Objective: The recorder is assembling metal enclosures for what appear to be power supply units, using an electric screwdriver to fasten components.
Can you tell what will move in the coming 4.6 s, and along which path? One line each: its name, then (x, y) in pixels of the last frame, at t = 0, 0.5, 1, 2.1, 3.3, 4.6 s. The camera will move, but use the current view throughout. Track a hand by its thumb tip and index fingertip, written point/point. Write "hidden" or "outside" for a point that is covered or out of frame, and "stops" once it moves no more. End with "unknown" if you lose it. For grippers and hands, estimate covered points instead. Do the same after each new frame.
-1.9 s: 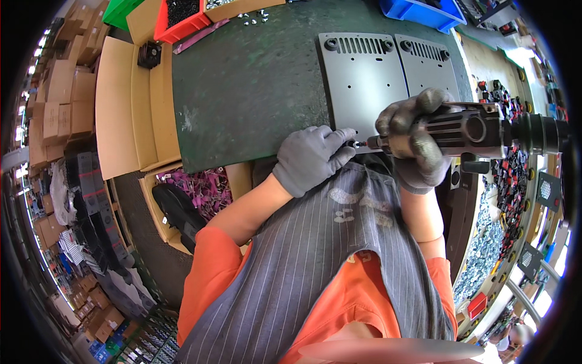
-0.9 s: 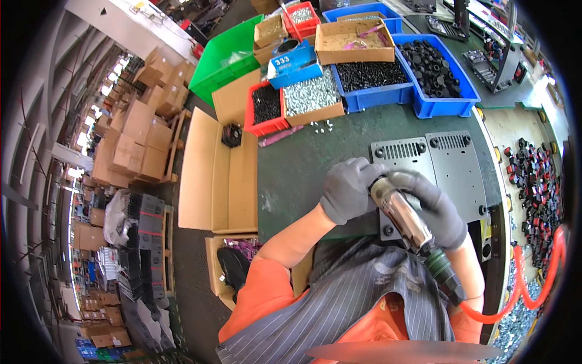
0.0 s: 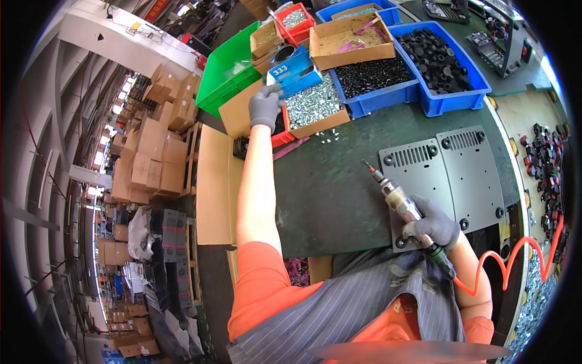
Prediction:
pneumatic screwdriver with orange hose: (407, 211) (404, 211) (404, 212) (446, 271) (458, 288) (434, 263)
left hand: (280, 95)/(281, 87) (278, 121)/(276, 119) (264, 112)/(268, 111) (421, 199)/(433, 205) (416, 186)/(428, 182) (407, 193)/(415, 202)
right hand: (408, 230)/(408, 215) (406, 232)/(407, 217) (406, 231)/(402, 213) (441, 305)/(443, 263) (449, 309)/(461, 279) (430, 294)/(430, 258)

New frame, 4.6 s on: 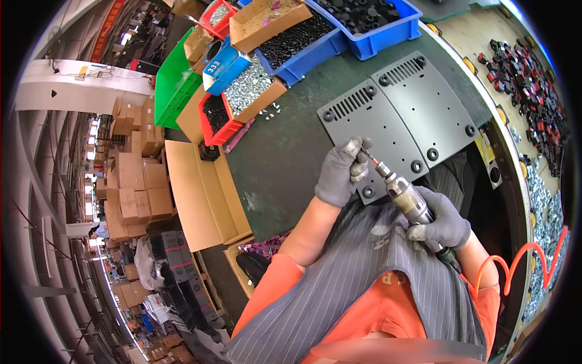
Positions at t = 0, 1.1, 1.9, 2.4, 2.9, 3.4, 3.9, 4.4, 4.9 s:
pneumatic screwdriver with orange hose: (411, 205) (459, 206) (466, 180) (458, 178) (473, 209) (521, 222) (531, 169) stops
gray L-shaped metal enclosure panel: (375, 132) (375, 136) (376, 90) (374, 89) (380, 122) (380, 122) (380, 122) (370, 115) (353, 137)
gray L-shaped metal enclosure panel: (427, 107) (427, 107) (427, 107) (427, 107) (427, 107) (427, 107) (427, 107) (436, 105) (451, 114)
left hand: (355, 140)/(368, 146) (375, 198)/(352, 193) (392, 130)/(374, 119) (393, 131)/(373, 117) (227, 94)/(227, 86) (202, 116)/(188, 114) (253, 163)/(252, 141) (319, 179)/(314, 173) (346, 184)/(328, 165)
right hand: (412, 238)/(404, 200) (455, 224)/(441, 179) (451, 232)/(436, 191) (447, 231)/(438, 184) (479, 235)/(474, 197) (507, 217)/(506, 215) (492, 193)/(478, 190) (430, 171)/(425, 173) (490, 171)/(491, 152)

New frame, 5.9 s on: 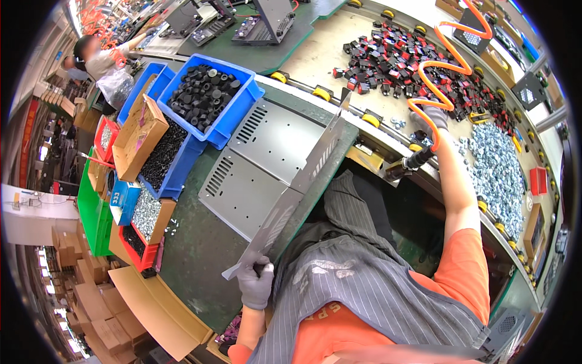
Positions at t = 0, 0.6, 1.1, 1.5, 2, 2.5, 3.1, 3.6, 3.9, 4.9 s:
gray L-shaped metal enclosure panel: (250, 205) (267, 220) stops
gray L-shaped metal enclosure panel: (286, 146) (286, 146) (286, 146) (316, 149) (259, 135) (253, 130) (256, 135) (272, 148) stops
red and black power switch: hidden (491, 144) (323, 204) (340, 126) (340, 123) hidden hidden (333, 116) stops
red and black power switch: hidden hidden (309, 235) hidden hidden hidden hidden (275, 133) (280, 187) (307, 178)
left hand: (269, 267)/(265, 263) (327, 270)/(329, 241) (328, 240)/(322, 180) (303, 154)/(289, 131) (332, 140)/(310, 121) (345, 143)/(316, 129) (340, 132)/(318, 126) (279, 98)/(300, 82) (230, 191)/(239, 149) (275, 218)/(265, 218)
right hand: (413, 110)/(421, 96) (475, 149)/(483, 124) (346, 218)/(335, 211) (353, 115)/(347, 114) (350, 135)/(346, 111) (358, 131)/(348, 125) (351, 125)/(353, 81) (329, 149)/(327, 103) (295, 198)/(272, 172) (279, 214)/(281, 164)

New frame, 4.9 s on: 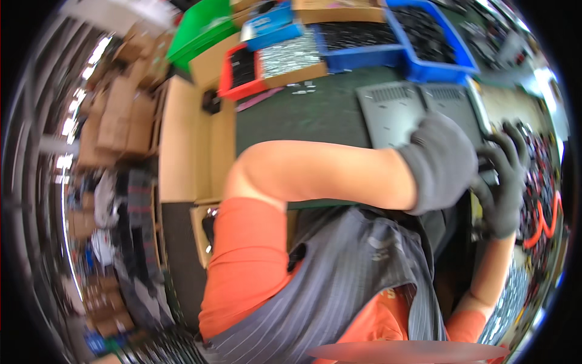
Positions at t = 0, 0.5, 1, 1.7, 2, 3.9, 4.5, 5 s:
gray L-shaped metal enclosure panel: (396, 123) (395, 149) (402, 141) (398, 132) (396, 129) (407, 141) stops
red and black power switch: (488, 178) (483, 182) (480, 172) (470, 172) (463, 164) stops
black cooling fan: (211, 101) (211, 101) (211, 101) (217, 110) (199, 113) (421, 173) stops
left hand: (454, 177)/(443, 169) (347, 96)/(339, 82) (220, 117)/(205, 115) (220, 107)/(213, 111) (191, 114)/(188, 114) (419, 164)/(427, 162) (368, 44)/(359, 35) (364, 51)/(356, 48)
right hand: (466, 179)/(490, 152) (480, 174)/(492, 160) (509, 165)/(502, 163) (495, 160)/(493, 180) (484, 151)/(487, 162) (481, 142)/(474, 119) (527, 244)/(529, 234) (486, 251)/(489, 235)

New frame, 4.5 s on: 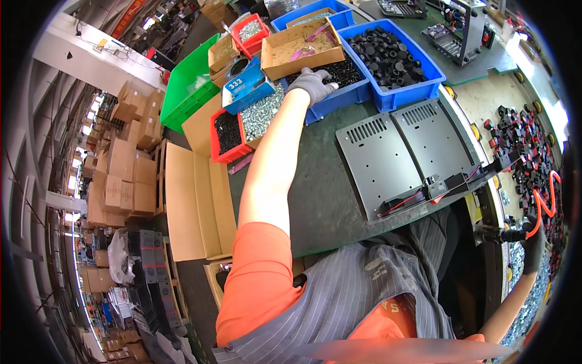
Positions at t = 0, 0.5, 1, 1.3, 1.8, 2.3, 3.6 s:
pneumatic screwdriver with orange hose: (497, 235) (495, 234) (495, 238) (495, 240) (488, 277) (428, 257) (445, 267)
left hand: (335, 86)/(326, 77) (334, 94)/(327, 92) (322, 86)/(321, 88) (304, 68)/(306, 68) (295, 65)/(298, 60) (312, 194)/(324, 188) (369, 245)/(363, 247)
right hand: (535, 227)/(536, 216) (492, 253)/(494, 235) (491, 251)/(483, 237) (495, 251)/(489, 238) (484, 302)/(491, 268) (424, 273)/(419, 250) (436, 302)/(436, 264)

